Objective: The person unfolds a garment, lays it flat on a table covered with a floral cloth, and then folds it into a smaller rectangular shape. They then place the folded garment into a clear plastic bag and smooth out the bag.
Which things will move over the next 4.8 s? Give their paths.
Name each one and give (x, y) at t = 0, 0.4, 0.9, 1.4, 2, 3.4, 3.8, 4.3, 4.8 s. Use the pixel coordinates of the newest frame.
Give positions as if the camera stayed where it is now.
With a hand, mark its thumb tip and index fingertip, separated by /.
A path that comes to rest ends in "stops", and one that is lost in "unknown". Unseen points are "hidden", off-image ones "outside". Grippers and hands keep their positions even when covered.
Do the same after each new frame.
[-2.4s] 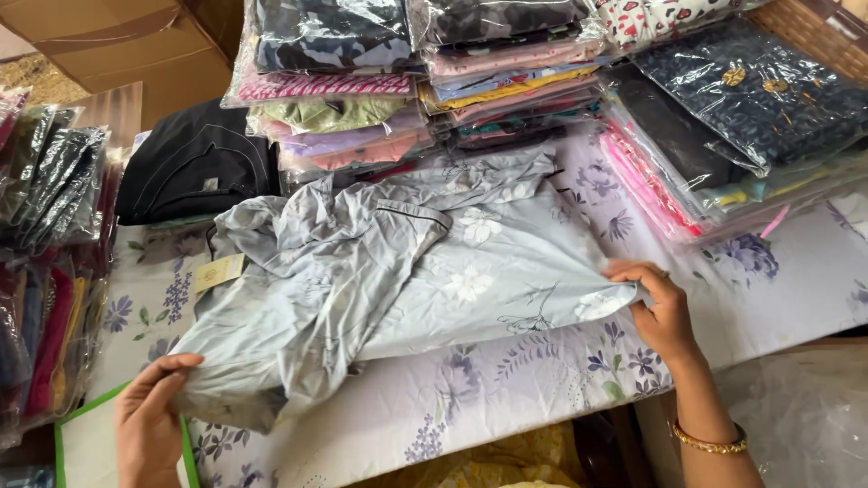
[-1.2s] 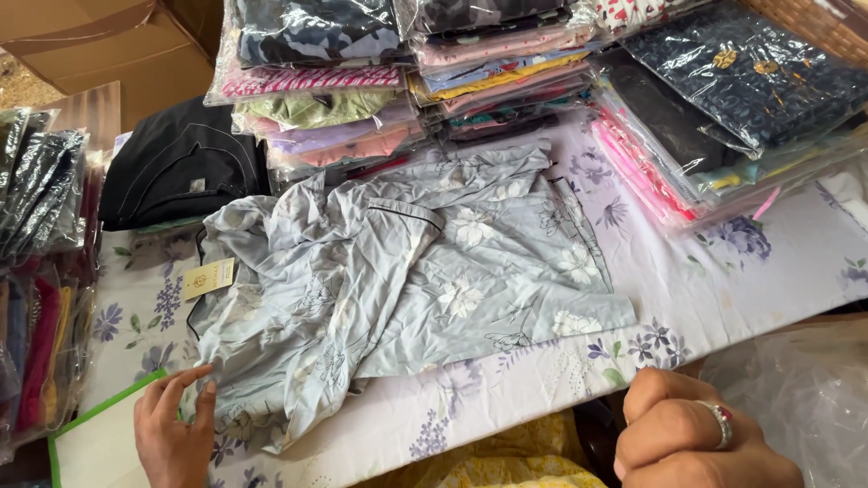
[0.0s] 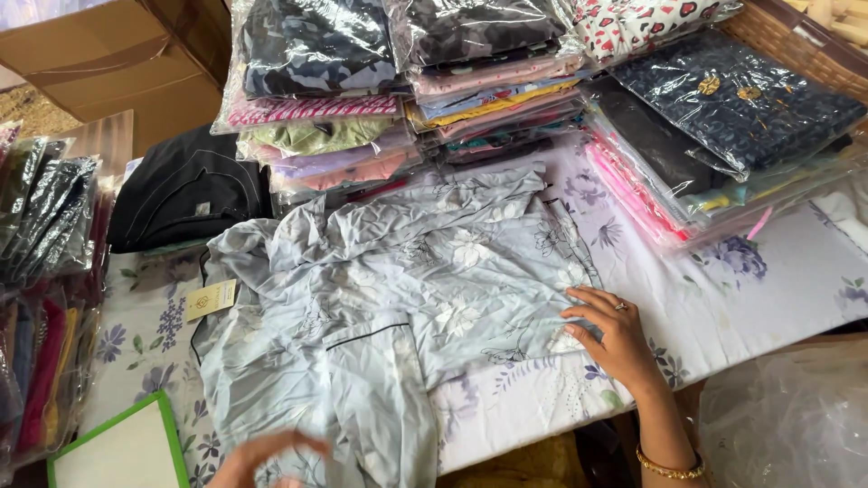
light blue floral shirt: (387, 309) (387, 308) (391, 316) (384, 323) (386, 312) (381, 295) (390, 290) stops
right hand: (566, 329)/(567, 317) (570, 330)/(568, 315) (602, 340)/(588, 328) (640, 319)/(637, 317) (565, 238)/(568, 222) (546, 299)/(535, 270) (560, 226)/(557, 216) (570, 220)/(571, 201) (552, 246)/(553, 211)

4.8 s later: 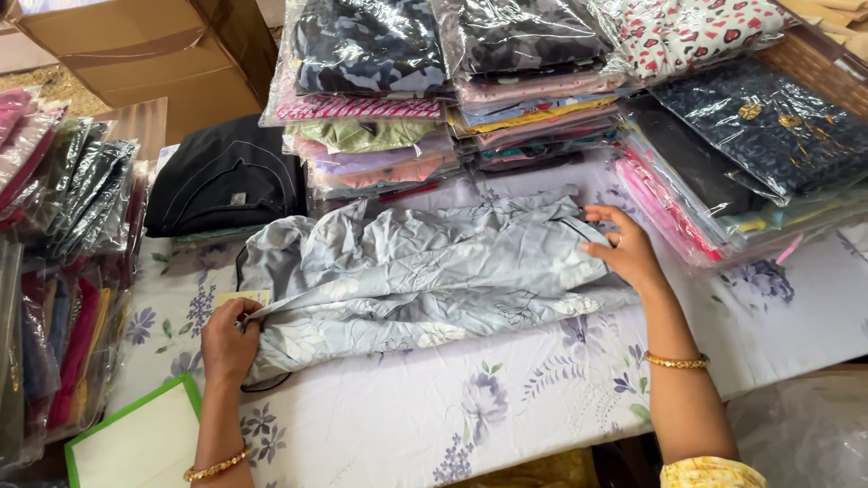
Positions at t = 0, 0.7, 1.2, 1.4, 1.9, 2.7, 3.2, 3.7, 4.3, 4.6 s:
light blue floral shirt: (420, 282) (431, 280) (426, 281) (425, 283) (412, 283) (419, 326) (438, 328) (438, 304) (426, 302) (423, 304)
left hand: (256, 320)/(254, 307) (253, 318)/(253, 306) (237, 317)/(241, 304) (249, 328)/(256, 317) (283, 358)/(289, 319) (242, 428)/(284, 396) (329, 287)/(325, 258) (272, 200)/(276, 201) (311, 216)/(299, 204) (304, 219)/(298, 213)
right hand: (584, 249)/(587, 216) (601, 227)/(608, 194) (611, 226)/(616, 226) (612, 241)/(602, 242) (593, 287)/(576, 260) (639, 354)/(617, 341) (563, 269)/(554, 252) (567, 190)/(567, 190) (546, 197)/(545, 177) (546, 192)/(542, 182)

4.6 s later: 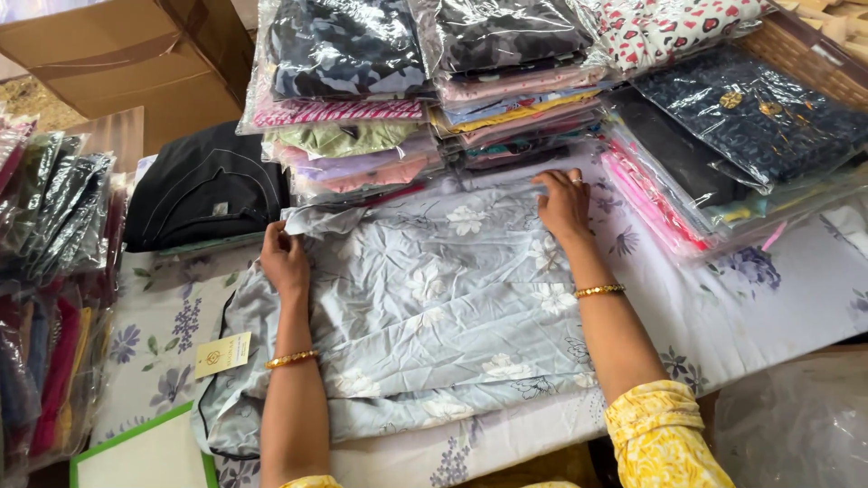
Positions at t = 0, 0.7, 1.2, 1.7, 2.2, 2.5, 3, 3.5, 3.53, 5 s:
light blue floral shirt: (420, 314) (413, 308) (411, 311) (412, 307) (441, 329) (426, 352) (424, 359) (435, 346) (435, 345) (437, 320)
left hand: (295, 233)/(288, 227) (282, 226)/(283, 223) (280, 224)/(280, 223) (268, 220)/(271, 218) (267, 299)/(270, 281) (249, 371)/(257, 337) (359, 334)/(364, 322) (239, 309)/(251, 272) (237, 305)/(250, 278) (233, 324)/(244, 306)
right hand: (541, 195)/(535, 184) (538, 202)/(531, 192) (532, 186)/(546, 164) (527, 181)/(541, 167) (604, 220)/(598, 208) (623, 277)/(609, 256) (548, 267)/(540, 247) (551, 257)/(542, 239) (551, 256)/(544, 239) (426, 276)/(394, 277)

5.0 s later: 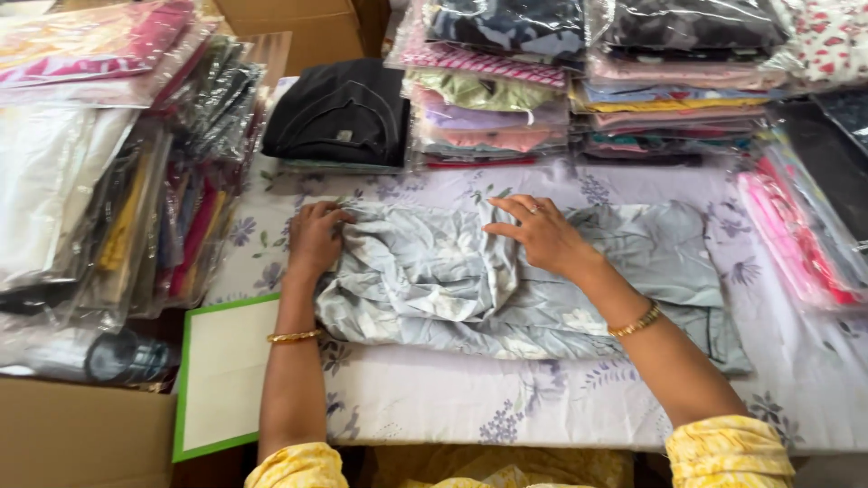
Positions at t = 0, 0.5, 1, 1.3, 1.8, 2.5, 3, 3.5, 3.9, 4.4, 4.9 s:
light blue floral shirt: (522, 282) (506, 274) (517, 281) (517, 280) (504, 277) (500, 278) (494, 279) (496, 278) (507, 269) stops
left hand: (337, 232)/(350, 219) (347, 236)/(349, 215) (353, 231)/(349, 214) (345, 218)/(344, 213) (381, 231)/(382, 221) (371, 220)/(368, 214) (375, 219)/(371, 212) (372, 227)/(369, 216) (374, 201)/(372, 192) (439, 286)/(442, 265) (435, 284)/(418, 266)
right hand: (526, 237)/(494, 229) (613, 150)/(622, 139) (723, 327)/(739, 266) (739, 300)/(762, 288) (686, 323)/(685, 289) (714, 293)/(719, 281) (721, 331)/(715, 306) (677, 268)/(690, 255) (694, 203)/(711, 190) (692, 309)/(693, 280) (713, 266)/(738, 263)

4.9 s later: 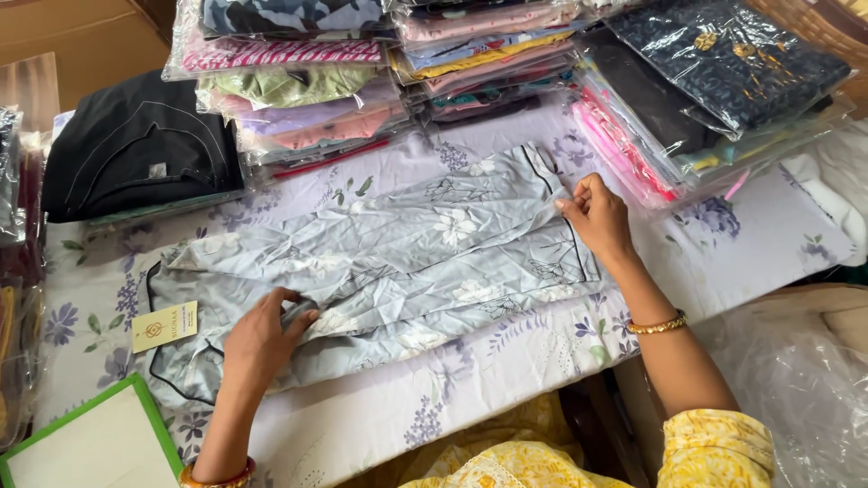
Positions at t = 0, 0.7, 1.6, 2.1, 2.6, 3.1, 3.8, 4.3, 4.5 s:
light blue floral shirt: (380, 271) (381, 272) (390, 281) (381, 275) (397, 275) (394, 271) (379, 271) (371, 271) (347, 276)
left hand: (314, 312)/(290, 299) (329, 317)/(317, 301) (294, 308)/(287, 295) (263, 338)/(255, 297) (202, 364)/(202, 315) (189, 355)/(177, 331) (401, 295)/(414, 253) (500, 213)/(507, 195) (461, 202)/(472, 193)
right hand: (559, 204)/(577, 195) (561, 234)/(563, 191) (578, 206)/(579, 152) (537, 211)/(543, 150) (551, 211)/(546, 168) (544, 209)/(540, 173) (544, 213)/(559, 162) (543, 203)/(555, 153) (507, 224)/(509, 155)

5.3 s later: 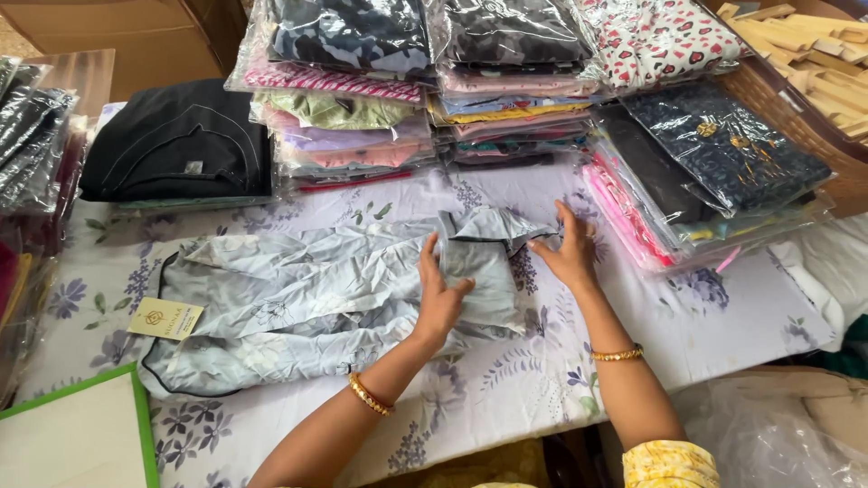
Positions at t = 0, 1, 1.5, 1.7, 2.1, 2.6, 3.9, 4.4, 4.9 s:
light blue floral shirt: (346, 298) (336, 299) (334, 298) (331, 302) (333, 300) (301, 308) (241, 332) (214, 315) (383, 251)
left hand: (467, 284)/(438, 239) (451, 262)/(438, 217) (441, 273)/(444, 235) (432, 276)/(437, 236) (458, 285)/(456, 257) (379, 310)/(349, 271) (141, 390)/(104, 352) (128, 370)/(77, 317) (287, 214)/(291, 157)
right hand: (533, 242)/(557, 201) (475, 298)/(466, 243) (468, 313)/(452, 255) (477, 268)/(477, 237) (480, 273)/(481, 233) (410, 250)/(376, 241) (178, 278)/(163, 265) (214, 241)/(185, 216) (455, 180)/(451, 144)

